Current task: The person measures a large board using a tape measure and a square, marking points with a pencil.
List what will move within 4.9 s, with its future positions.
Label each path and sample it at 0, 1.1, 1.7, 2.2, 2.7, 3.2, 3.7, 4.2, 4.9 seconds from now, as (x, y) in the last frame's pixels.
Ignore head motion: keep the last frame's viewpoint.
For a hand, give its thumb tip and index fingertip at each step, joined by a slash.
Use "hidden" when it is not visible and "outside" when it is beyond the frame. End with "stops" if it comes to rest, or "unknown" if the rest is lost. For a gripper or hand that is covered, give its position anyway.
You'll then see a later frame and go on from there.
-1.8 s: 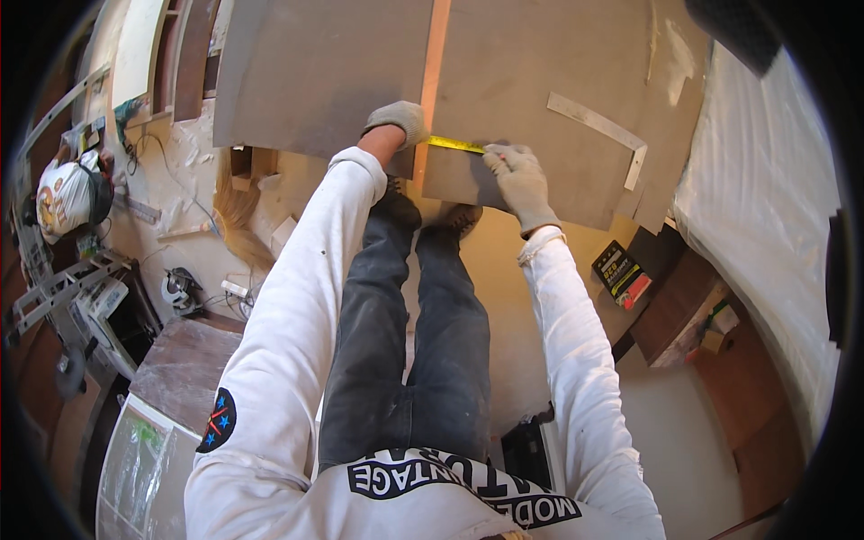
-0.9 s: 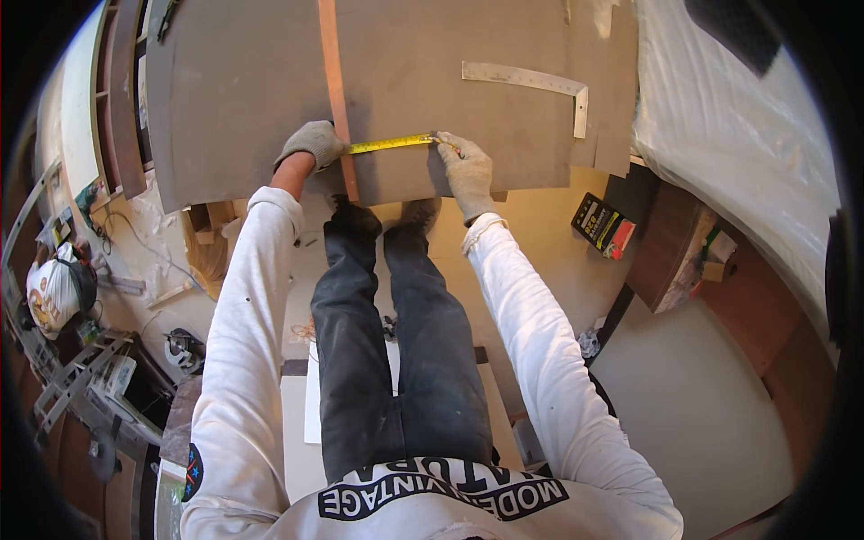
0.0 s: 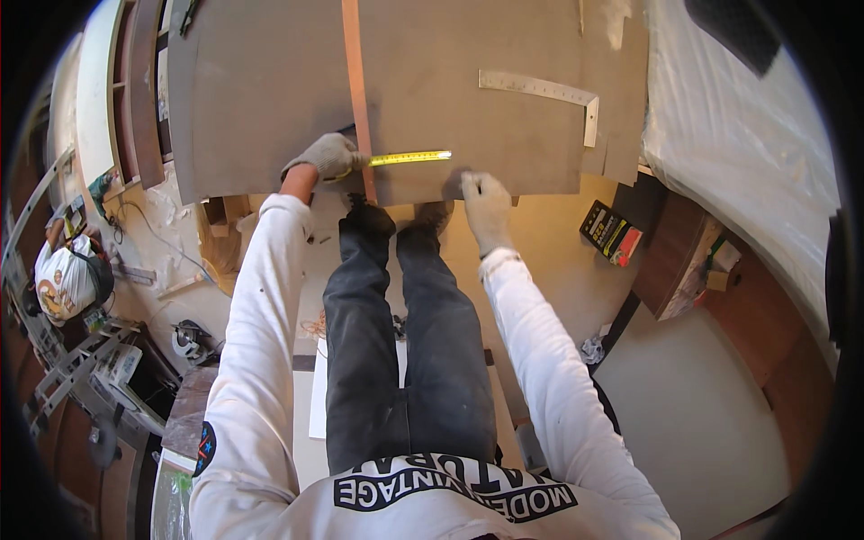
yellow tape measure: (367, 162) (337, 231) (303, 234) (315, 194) (306, 219) (352, 250) (411, 267) (446, 260) (443, 285)
left hand: (367, 164)/(353, 164) (335, 231)/(323, 236) (306, 232)/(289, 227) (317, 195)/(304, 194) (317, 202)/(313, 215) (354, 233)/(356, 250) (411, 252)/(415, 253) (448, 243)/(453, 244) (444, 264)/(450, 268)
right hand: (468, 179)/(471, 180) (460, 320)/(463, 322) (429, 329)/(427, 323) (428, 329)/(428, 323) (452, 285)/(454, 281) (359, 221)/(368, 225) (407, 137)/(416, 135) outside/(454, 1) (436, 17)/(447, 20)

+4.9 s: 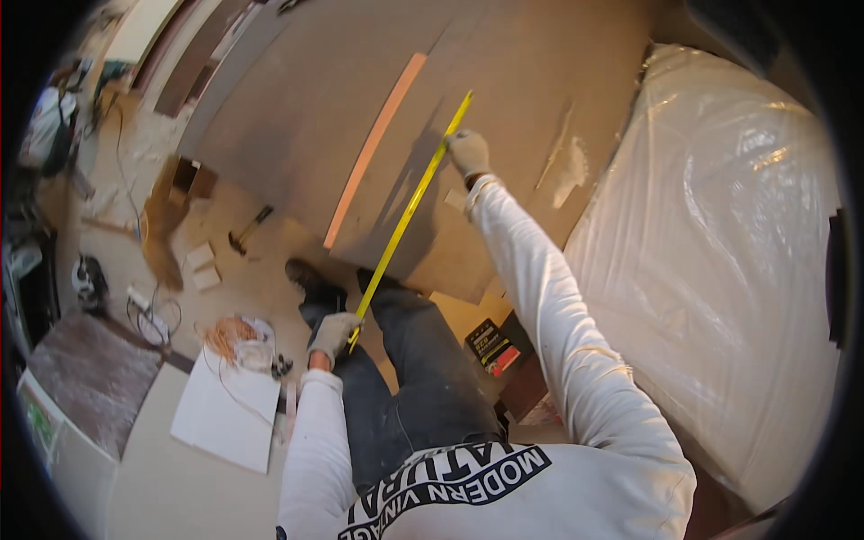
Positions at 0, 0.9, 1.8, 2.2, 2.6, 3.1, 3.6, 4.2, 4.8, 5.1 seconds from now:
yellow tape measure: (354, 336) (345, 333) (264, 311) (254, 277) (221, 269) (257, 261) (253, 261) (249, 260) (277, 203) (268, 192)
metal try square: (456, 200) (456, 200) (456, 200) (474, 226) (463, 224) (461, 252) (520, 267) (524, 262) stops
left hand: (358, 321)/(360, 326) (350, 320)/(352, 325) (275, 303)/(272, 311) (263, 271)/(260, 278) (231, 265)/(227, 271) (268, 256)/(265, 263) (260, 257)/(255, 261) (254, 252)/(248, 256) (262, 205)/(259, 205) (264, 193)/(262, 195)
right hand: (447, 137)/(452, 141) (458, 280)/(456, 277) (496, 253)/(494, 252) (492, 254)/(489, 252) (503, 245)/(505, 229) (496, 270)/(494, 263) (531, 293)/(526, 291) (516, 296)/(515, 294) (463, 262)/(457, 266) (447, 255)/(441, 259)

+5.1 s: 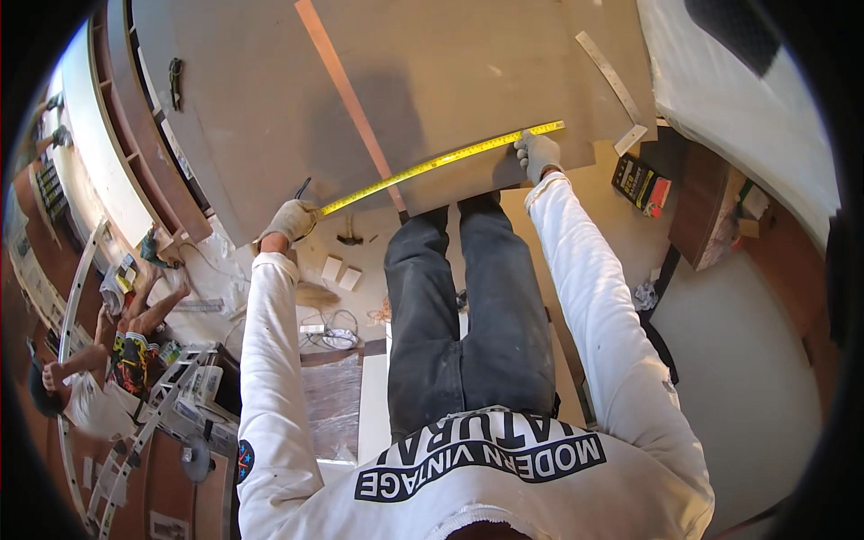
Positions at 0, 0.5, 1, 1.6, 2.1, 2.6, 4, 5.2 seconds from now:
yellow tape measure: (316, 216) (345, 199) (390, 184) (397, 205) (391, 212) (392, 210) (394, 209) (371, 251)
left hand: (318, 214)/(320, 213) (346, 196)/(345, 197) (384, 182)/(379, 184) (395, 203)/(388, 205) (388, 211)/(386, 212) (386, 210)/(383, 210) (392, 209)/(387, 209) (375, 236)/(379, 242)
right hand: (526, 129)/(522, 138) (529, 133)/(524, 140) (510, 143)/(507, 151) (500, 162)/(497, 167) (501, 167)/(498, 173) (501, 171)/(499, 177) (498, 149)/(496, 157) (492, 110)/(478, 103)

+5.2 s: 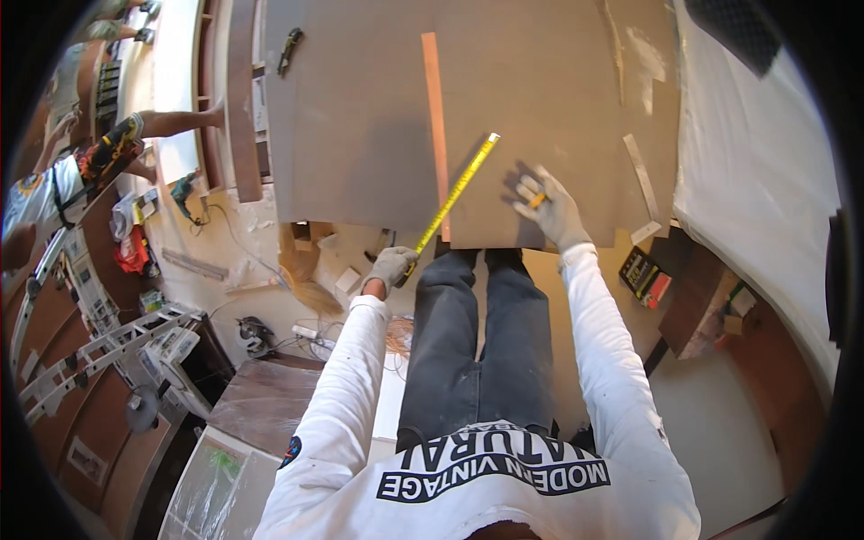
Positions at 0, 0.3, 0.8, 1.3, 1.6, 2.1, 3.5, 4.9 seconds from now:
yellow tape measure: (409, 266) (419, 265) (418, 256) (464, 268) (483, 275) (491, 287) (470, 258) (467, 264)
orange pencil: (537, 201) (523, 153) hidden hidden hidden hidden hidden hidden
left hand: (417, 254)/(418, 261) (424, 254)/(425, 262) (424, 246)/(422, 254) (467, 254)/(469, 259) (483, 266)/(488, 267) (491, 273)/(493, 274) (469, 246)/(470, 247) (466, 250)/(470, 247)
right hand: (549, 179)/(538, 170) (534, 129)/(520, 121) (509, 227)/(504, 227) (472, 203)/(478, 210) (481, 173)/(488, 176) (490, 99)/(497, 105) (468, 130)/(473, 134) (467, 125)/(472, 130)

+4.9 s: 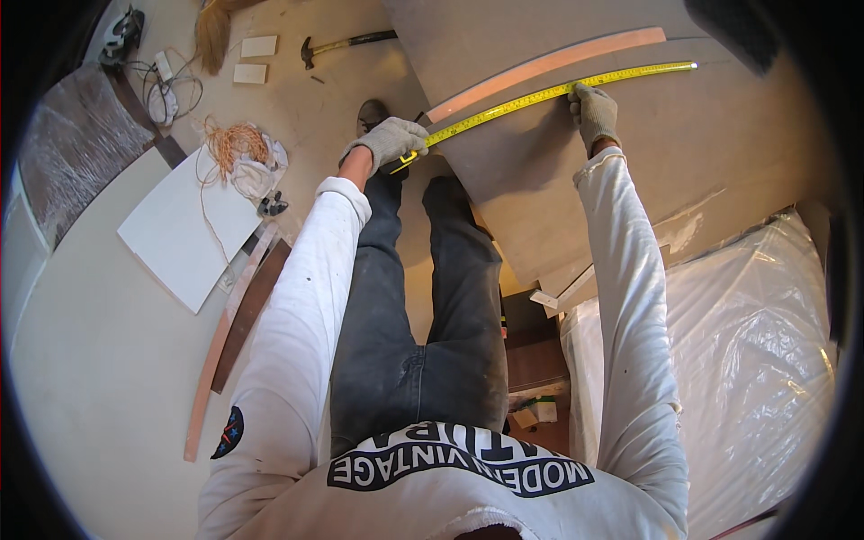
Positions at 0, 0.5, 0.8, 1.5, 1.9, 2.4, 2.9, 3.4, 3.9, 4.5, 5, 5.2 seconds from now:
metal try square: (572, 288) (572, 288) (572, 288) (572, 288) (572, 288) (572, 288) (572, 288) (572, 288) (572, 288) (572, 288) (595, 271) (597, 269)
left hand: (424, 146)/(428, 147) (427, 143)/(429, 143) (425, 149)/(428, 144) (427, 141)/(427, 143) (424, 139)/(423, 141) (422, 138)/(424, 136) (424, 140)/(425, 136) (424, 139)/(427, 134) (420, 139)/(423, 133) stops
right hand: (577, 83)/(573, 91) (579, 82)/(577, 89) (581, 82)/(578, 88) (581, 82)/(577, 88) (580, 80)/(577, 86) (579, 77)/(575, 83) (580, 77)/(576, 82) (589, 85)/(585, 88) (522, 300)/(519, 306) (556, 299)/(551, 296) (571, 272)/(560, 286) (566, 274)/(555, 293)

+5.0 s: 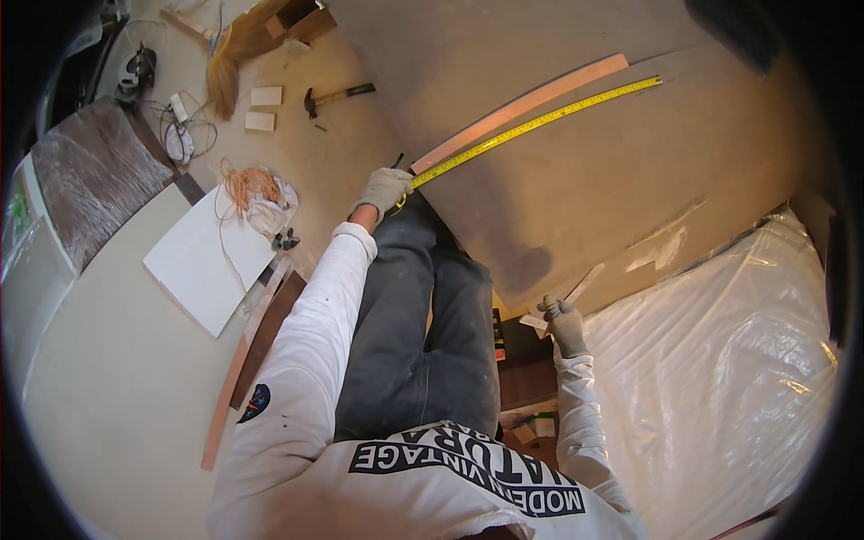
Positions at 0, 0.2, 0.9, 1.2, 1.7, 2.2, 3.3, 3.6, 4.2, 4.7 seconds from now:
metal try square: (575, 293) (576, 290) (523, 315) stops
right hand: (549, 296)/(542, 309) (544, 298)/(537, 315) (488, 178)/(490, 196) (486, 151)/(487, 167) (488, 148)/(490, 161) stops

